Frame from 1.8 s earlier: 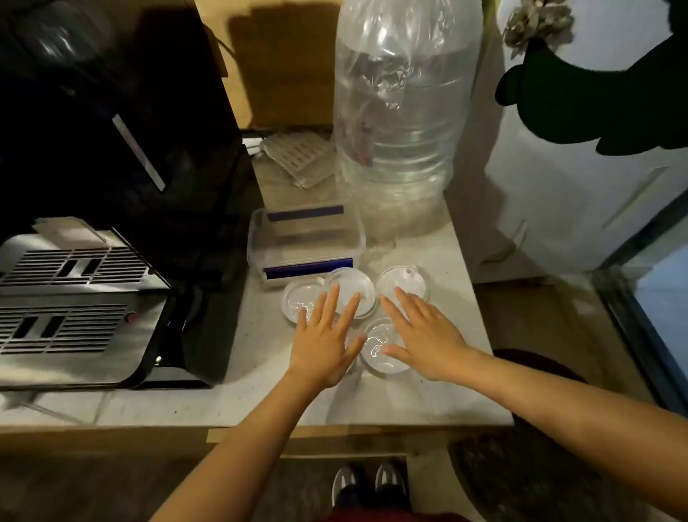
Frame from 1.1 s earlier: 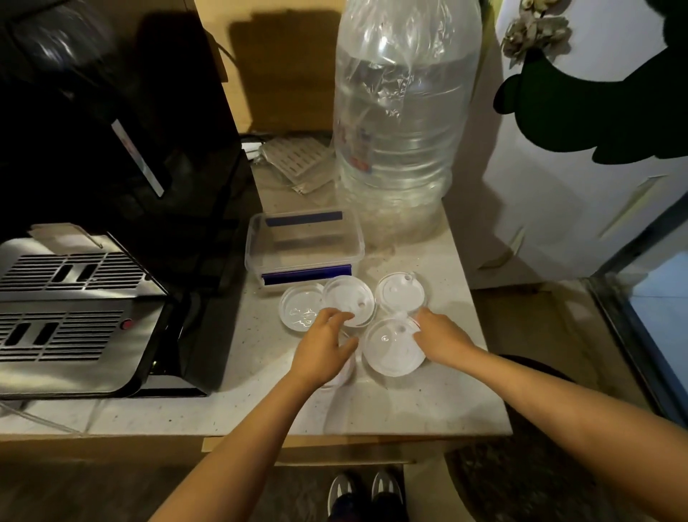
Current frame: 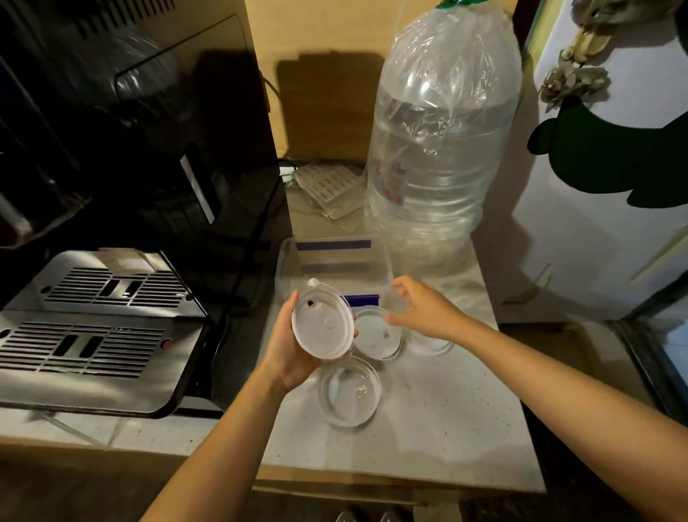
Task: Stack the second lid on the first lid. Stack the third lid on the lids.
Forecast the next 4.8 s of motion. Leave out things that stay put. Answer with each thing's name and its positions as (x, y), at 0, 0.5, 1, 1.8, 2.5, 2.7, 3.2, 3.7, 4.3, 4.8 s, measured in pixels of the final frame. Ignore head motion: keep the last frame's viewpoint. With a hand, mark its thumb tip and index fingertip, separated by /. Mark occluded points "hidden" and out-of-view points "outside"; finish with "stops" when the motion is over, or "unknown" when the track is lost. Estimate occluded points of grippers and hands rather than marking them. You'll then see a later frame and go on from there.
white circular lid: (376, 332) (366, 327) (379, 299) (350, 321) (331, 318) (331, 320) (325, 324) (308, 308) (288, 327) (282, 341)
left hand: (301, 291)/(345, 297) (293, 302)/(331, 307) (309, 293)/(349, 303) (323, 289)/(367, 288) (320, 308)/(346, 299) (320, 310)/(348, 299) (326, 306)/(354, 291) (297, 315)/(329, 287) (281, 336)/(311, 313) (276, 341)/(305, 326)
right hand: (382, 320)/(388, 283) (345, 350)/(380, 306) (369, 338)/(378, 256) (377, 333)/(319, 283) (357, 316)/(311, 280) (346, 314)/(305, 284) (346, 318)/(300, 289) (351, 327)/(320, 258) (314, 356)/(338, 316) (316, 354)/(335, 308)

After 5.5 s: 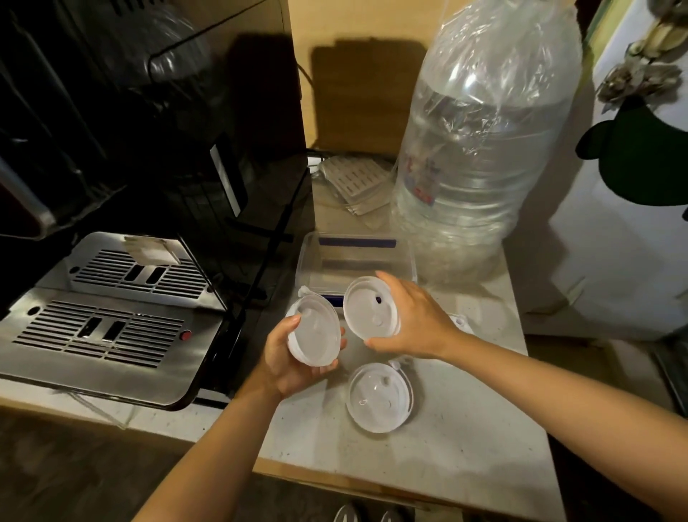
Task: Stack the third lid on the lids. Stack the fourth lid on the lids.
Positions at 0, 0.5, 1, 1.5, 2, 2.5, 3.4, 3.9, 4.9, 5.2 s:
white circular lid: (371, 309) (355, 316) (359, 308) (354, 304) (332, 354) (320, 376) hidden hidden hidden hidden
white circular lid: (378, 397) (378, 397) (378, 397) (378, 397) (378, 397) (359, 422) (388, 393) (436, 345) (451, 250) (450, 241)
left hand: (308, 321)/(339, 315) (337, 294)/(372, 289) (349, 282)/(387, 278) (345, 297)/(378, 285) (324, 354)/(352, 333) (315, 378)/(341, 352) (355, 311)/(395, 300) (369, 291)/(415, 279) (390, 265)/(425, 262) (382, 267)/(419, 258)
right hand: (362, 339)/(372, 267) (363, 346)/(340, 271) (365, 330)/(338, 262) (368, 331)/(345, 246) (371, 408)/(379, 329) (354, 431)/(365, 363) (378, 363)/(373, 268) (381, 346)/(379, 243) (395, 323)/(379, 235) (393, 319)/(382, 228)

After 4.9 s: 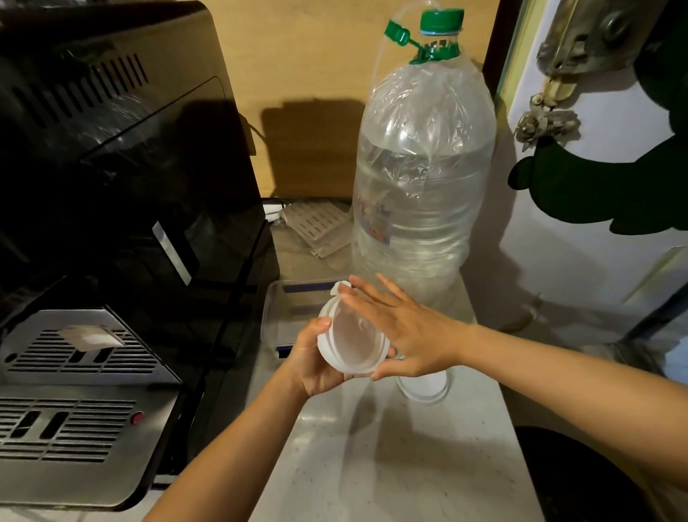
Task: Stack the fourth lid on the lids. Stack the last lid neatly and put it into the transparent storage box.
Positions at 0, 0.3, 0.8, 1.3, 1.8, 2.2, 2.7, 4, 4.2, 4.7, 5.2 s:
white circular lid: (355, 337) (352, 332) (352, 332) (354, 328) (355, 323) (358, 322) (357, 321) (354, 368) (361, 371) (362, 372) (363, 350)
white circular lid: (424, 384) (424, 384) (424, 384) (424, 384) (424, 384) (424, 384) (424, 384) (421, 374) (420, 374) (419, 375) (405, 338)
left hand: (344, 315)/(380, 306) (335, 319)/(374, 303) (349, 332)/(376, 308) (353, 338)/(375, 312) (356, 336)/(375, 314) (361, 336)/(376, 315) (360, 335)/(372, 309) (352, 374)/(362, 347) (359, 374)/(370, 350) (361, 375)/(369, 348) (369, 362)/(369, 326)
right hand: (359, 370)/(332, 286) (357, 366)/(335, 278) (339, 366)/(331, 281) (345, 362)/(343, 266) (342, 349)/(353, 272) (351, 347)/(354, 274) (351, 348)/(350, 274) (411, 385)/(435, 336) (405, 390)/(440, 345) (401, 395)/(436, 357) (397, 369)/(416, 309)

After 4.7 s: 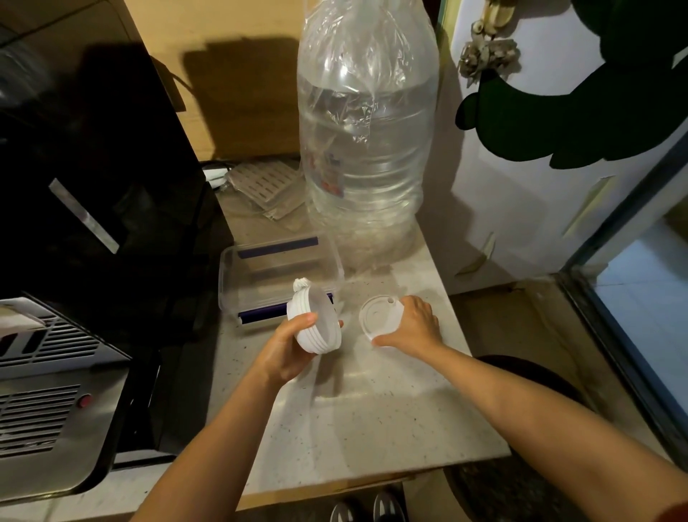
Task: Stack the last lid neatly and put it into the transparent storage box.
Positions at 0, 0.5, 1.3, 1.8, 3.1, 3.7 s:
white circular lid: (321, 320) (321, 298) hidden hidden hidden hidden
white circular lid: (383, 320) (364, 284) (320, 275) (310, 271) (274, 222) (285, 266)
left hand: (321, 323)/(331, 299) (328, 309)/(328, 279) (326, 282)/(343, 261) (321, 279)/(335, 259) (261, 228)/(250, 218) (274, 262)/(272, 262)
right hand: (368, 341)/(398, 301) (360, 316)/(374, 256) (319, 309)/(307, 234) (287, 332)/(295, 233) (284, 235)/(291, 198) (303, 263)/(297, 264)

